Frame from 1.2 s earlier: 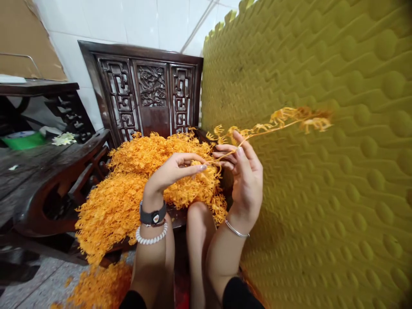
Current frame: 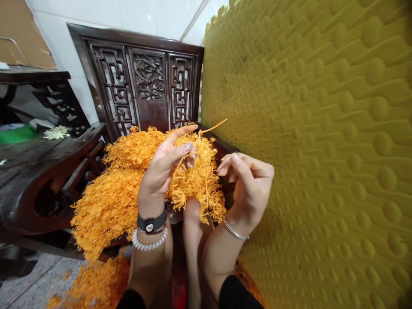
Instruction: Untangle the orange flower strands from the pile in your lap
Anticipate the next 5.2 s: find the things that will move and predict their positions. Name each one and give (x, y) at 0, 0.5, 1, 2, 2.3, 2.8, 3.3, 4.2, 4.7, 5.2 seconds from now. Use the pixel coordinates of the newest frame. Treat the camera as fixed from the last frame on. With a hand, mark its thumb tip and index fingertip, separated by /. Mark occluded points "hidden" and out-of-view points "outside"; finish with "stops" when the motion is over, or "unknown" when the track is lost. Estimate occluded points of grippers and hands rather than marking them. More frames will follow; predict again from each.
orange plastic flower strand: (196, 172) (186, 163) (164, 153) (173, 153) (156, 137) (184, 146) (206, 160) (188, 189) (190, 176) (191, 169)
yellow foam mat: (306, 142) (306, 142) (297, 141) (288, 137) stops
left hand: (191, 145)/(195, 128) (175, 139)/(180, 121) (165, 140)/(160, 134) (176, 138)/(172, 136) (169, 132)/(177, 143) (192, 159)/(190, 170) (199, 174)/(195, 173) (185, 136)/(180, 153) (182, 132)/(187, 140) (185, 139)/(178, 151)
right hand: (231, 157)/(231, 182) (232, 146)/(234, 130) (240, 141)/(262, 144) (190, 164)/(188, 154) (193, 155)/(189, 154) (194, 149)/(189, 142) (210, 140)/(208, 140) (207, 150)/(209, 167) (195, 142)/(195, 152) (195, 146)/(198, 153)

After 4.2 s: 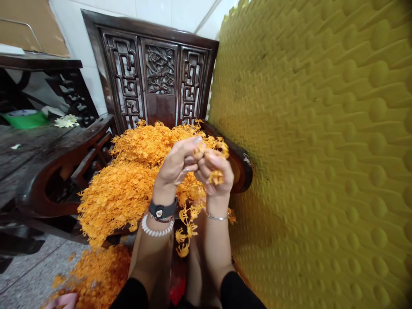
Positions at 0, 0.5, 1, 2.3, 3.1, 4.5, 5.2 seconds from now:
orange plastic flower strand: (196, 189) (198, 175) (199, 168) (197, 172) (192, 178) (191, 169) (192, 172)
left hand: (198, 135)/(191, 152) (193, 130)/(197, 138) (195, 138)/(187, 149) (190, 127)/(204, 137) (195, 134)/(192, 152) (190, 136)/(195, 140) (197, 138)/(194, 148)
right hand: (220, 151)/(219, 168) (205, 141)/(204, 151) (205, 145)/(207, 152) (203, 147)/(205, 165) (207, 139)/(203, 147) (204, 138)/(204, 142) (200, 139)/(202, 141)

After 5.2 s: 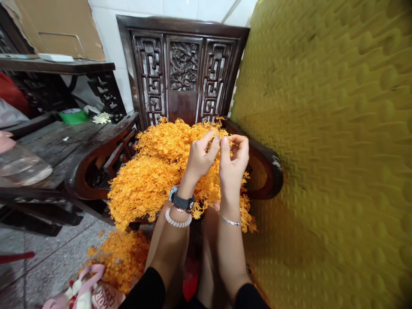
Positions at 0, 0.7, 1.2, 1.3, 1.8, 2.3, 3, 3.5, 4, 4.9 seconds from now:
orange plastic flower strand: (214, 173) (210, 176) (217, 177) (217, 178) (216, 181) (217, 182) (218, 176) (217, 176) (218, 179) (242, 206)
left hand: (221, 137)/(217, 148) (184, 125)/(188, 141) (222, 141)/(226, 145) (233, 149)/(229, 150) (225, 139)/(220, 154) (222, 136)/(215, 149) (215, 139)/(214, 140) (234, 148)/(220, 160) (227, 148)/(216, 163) (165, 131)/(190, 148)
right hand: (224, 139)/(227, 141) (251, 137)/(245, 152) (262, 138)/(246, 126) (260, 138)/(246, 125) (245, 137)/(223, 148) (232, 141)/(230, 167) (256, 138)/(239, 150) (259, 139)/(237, 146) (256, 141)/(232, 146) (269, 142)/(252, 163)

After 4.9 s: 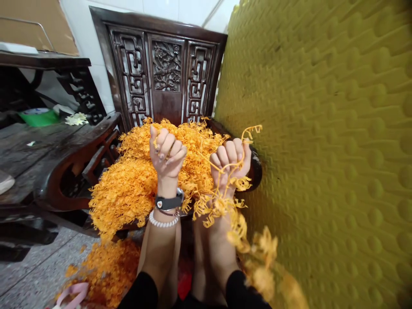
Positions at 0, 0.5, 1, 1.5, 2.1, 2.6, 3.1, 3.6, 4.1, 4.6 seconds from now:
orange plastic flower strand: (229, 197) (208, 196) (204, 181) (210, 171) (209, 163) (206, 173) (207, 171) (206, 170) (212, 174) (226, 175)
left hand: (152, 130)/(178, 147) (199, 148)/(205, 153) (220, 164)/(209, 166) (224, 159)/(217, 167) (222, 152)/(216, 152) (207, 134)/(203, 144) (212, 134)/(207, 154) (200, 129)/(195, 153) (203, 132)/(200, 152) (224, 137)/(224, 153)
right hand: (249, 138)/(235, 158) (220, 137)/(207, 142) (232, 137)/(218, 135) (245, 135)/(214, 132) (254, 137)/(222, 125) (210, 142)/(217, 159) (215, 140)/(219, 160) (210, 138)/(218, 158) (217, 141)/(224, 159) (264, 136)/(252, 157)

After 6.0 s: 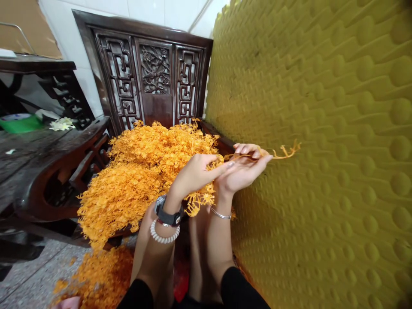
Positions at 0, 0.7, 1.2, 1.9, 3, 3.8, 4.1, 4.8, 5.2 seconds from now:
orange plastic flower strand: (222, 167) (194, 155) (198, 155) (204, 143) (199, 164) (198, 173) (205, 169) (185, 144) (196, 143)
left hand: (228, 165)/(210, 173) (199, 142)/(190, 159) (202, 140)/(194, 159) (197, 135)/(193, 159) (201, 143)/(191, 165) (198, 150)/(190, 172) unknown
right hand: (271, 156)/(254, 157) (198, 148)/(200, 159) (205, 146)/(210, 158) (210, 144)/(213, 153) (214, 147)/(214, 160) (214, 154)/(222, 178) (219, 149)/(220, 172) (211, 142)/(206, 165) (221, 140)/(205, 150)

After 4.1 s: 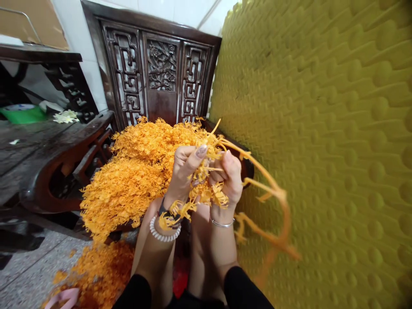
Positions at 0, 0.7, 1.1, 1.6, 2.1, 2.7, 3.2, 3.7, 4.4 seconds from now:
orange plastic flower strand: (216, 167) (197, 142) (207, 141) (246, 138) (254, 138) (220, 145) (212, 152) (219, 165) (250, 171)
right hand: (232, 148)/(230, 171) (224, 141)/(216, 163) (233, 140)/(216, 149) (263, 141)/(255, 124) (269, 142)/(260, 125) (217, 149)/(213, 132) (201, 154)/(208, 152) (221, 168)/(224, 185) unknown

